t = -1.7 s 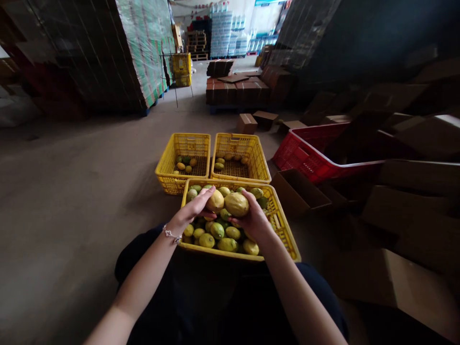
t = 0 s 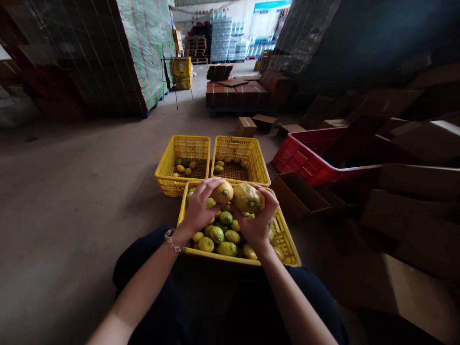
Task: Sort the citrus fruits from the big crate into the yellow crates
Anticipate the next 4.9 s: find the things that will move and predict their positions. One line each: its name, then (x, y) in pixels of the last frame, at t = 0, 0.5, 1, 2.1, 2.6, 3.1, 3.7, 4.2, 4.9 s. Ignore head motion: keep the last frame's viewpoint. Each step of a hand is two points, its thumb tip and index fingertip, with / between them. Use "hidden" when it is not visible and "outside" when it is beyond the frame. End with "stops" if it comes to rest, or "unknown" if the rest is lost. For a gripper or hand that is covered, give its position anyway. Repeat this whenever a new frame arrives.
smooth yellow lemon: (223, 192) (218, 190) (216, 193) (216, 202) (212, 201) (208, 198) (209, 198) (211, 200) (209, 195)
large bumpy green-yellow lemon: (246, 197) (246, 196) (240, 199) (240, 202) (240, 204) (242, 209) (244, 208) (241, 207) (241, 203)
left hand: (228, 201)/(222, 181) (219, 196)/(214, 180) (223, 192)/(217, 188) (213, 188)/(218, 191) (210, 185)/(214, 190) (203, 188)/(214, 187) (205, 187)/(217, 187) (206, 191)/(214, 183) (202, 187)/(213, 187)
right hand: (232, 205)/(257, 191) (247, 203)/(253, 188) (239, 199)/(238, 193) (242, 192)/(239, 192) (246, 195)/(240, 192) (240, 200)/(239, 196) (247, 195)/(237, 193) (245, 197)/(238, 192) (247, 194)/(242, 194)

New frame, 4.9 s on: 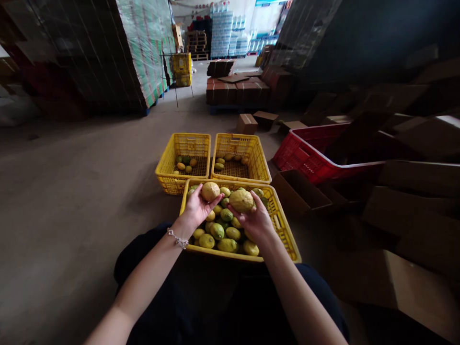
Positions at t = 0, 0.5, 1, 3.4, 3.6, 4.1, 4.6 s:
smooth yellow lemon: (210, 192) (213, 191) (222, 193) (214, 201) (215, 202) (213, 198) (216, 197)
left hand: (202, 184)/(213, 184) (219, 189)/(209, 181) (226, 200)/(219, 189) (210, 188)/(213, 192) stops
right hand: (247, 191)/(242, 190) (243, 192)/(247, 192) (232, 201)/(256, 191) (243, 189)/(240, 191) (241, 192)/(238, 194) (241, 192)/(235, 194) (244, 194)/(240, 192)

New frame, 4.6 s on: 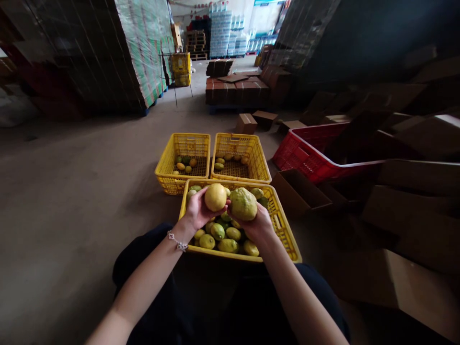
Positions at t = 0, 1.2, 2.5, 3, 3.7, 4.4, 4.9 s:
smooth yellow lemon: (216, 197) (204, 196) (200, 196) (197, 193) (205, 183) (219, 192) (217, 192)
left hand: (209, 187)/(221, 187) (199, 183)/(205, 181) (193, 184)/(201, 185) (191, 186)/(205, 186) (213, 187)/(198, 175) (224, 198)/(221, 183) (225, 203)/(218, 179)

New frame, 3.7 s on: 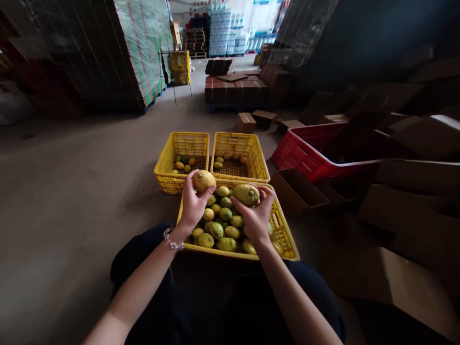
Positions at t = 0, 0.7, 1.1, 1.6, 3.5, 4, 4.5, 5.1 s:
smooth yellow lemon: (204, 182) (218, 190) (216, 191) (210, 191) (180, 164) stops
large bumpy green-yellow lemon: (240, 197) (241, 195) (240, 194) (236, 197) (235, 205) (226, 209) (228, 163) (228, 163)
large round greenish lemon: hidden hidden hidden hidden (200, 205) (200, 205) (200, 205) (214, 202)
left hand: (212, 185)/(198, 174) (223, 197)/(220, 182) (224, 202)/(217, 178) (209, 184)/(212, 183) (214, 235)/(213, 229) (201, 225)/(199, 223) (200, 220)/(196, 219) (194, 211)/(191, 209)

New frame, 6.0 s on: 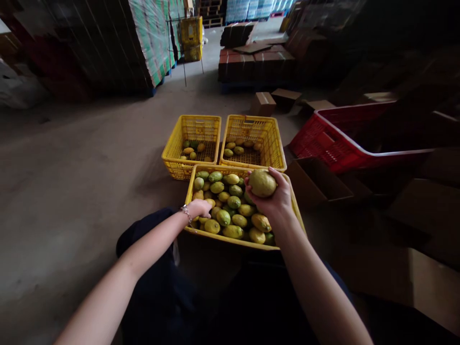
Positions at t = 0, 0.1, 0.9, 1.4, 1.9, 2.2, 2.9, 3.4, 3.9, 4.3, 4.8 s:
large round greenish lemon: (262, 183) (267, 182) (267, 184) (265, 188) (243, 189) (247, 191) (239, 189) (240, 189) (238, 189) (242, 187) (242, 188)
small yellow lemon: (209, 203) (209, 203) (215, 197) (225, 179) (219, 182) (222, 187) (218, 186) (219, 184) (216, 187) (211, 184) (210, 183)
left hand: (209, 217)/(207, 211) (205, 216)/(207, 210) (213, 206)/(214, 195) (220, 160)/(230, 167) (208, 166)/(223, 174) (210, 171)/(228, 180) (213, 172)/(225, 175) (215, 171)/(221, 173) (208, 176)/(214, 174) (203, 171)/(207, 170) (205, 175)/(209, 170)
right hand: (265, 168)/(259, 169) (269, 168)/(264, 169) (270, 165)/(268, 170) (277, 167)/(263, 169) (253, 177)/(240, 177) (249, 190)/(243, 177) (248, 175)/(238, 177) (239, 176)/(240, 177) (236, 175)/(239, 178) (248, 174)/(242, 178) (248, 175)/(246, 178)

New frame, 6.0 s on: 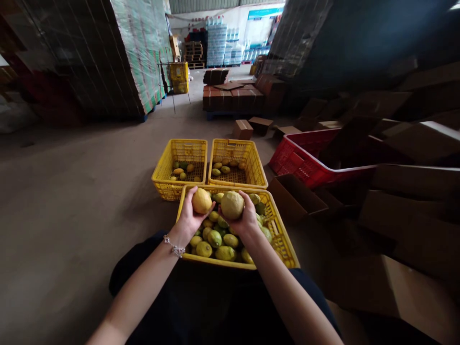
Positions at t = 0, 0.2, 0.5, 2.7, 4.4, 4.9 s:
large round greenish lemon: (231, 205) (233, 206) (231, 206) (237, 215) (232, 216) (231, 216)
left hand: (196, 187)/(198, 189) (194, 190)/(200, 191) (191, 193)/(195, 188) (197, 192)/(199, 193) (193, 195)/(199, 193) (198, 200)/(205, 196)
right hand: (237, 192)/(235, 194) (237, 193)/(236, 195) (236, 197)/(234, 195) (239, 205)/(240, 206) (236, 204)/(234, 203) (235, 208)/(232, 204)

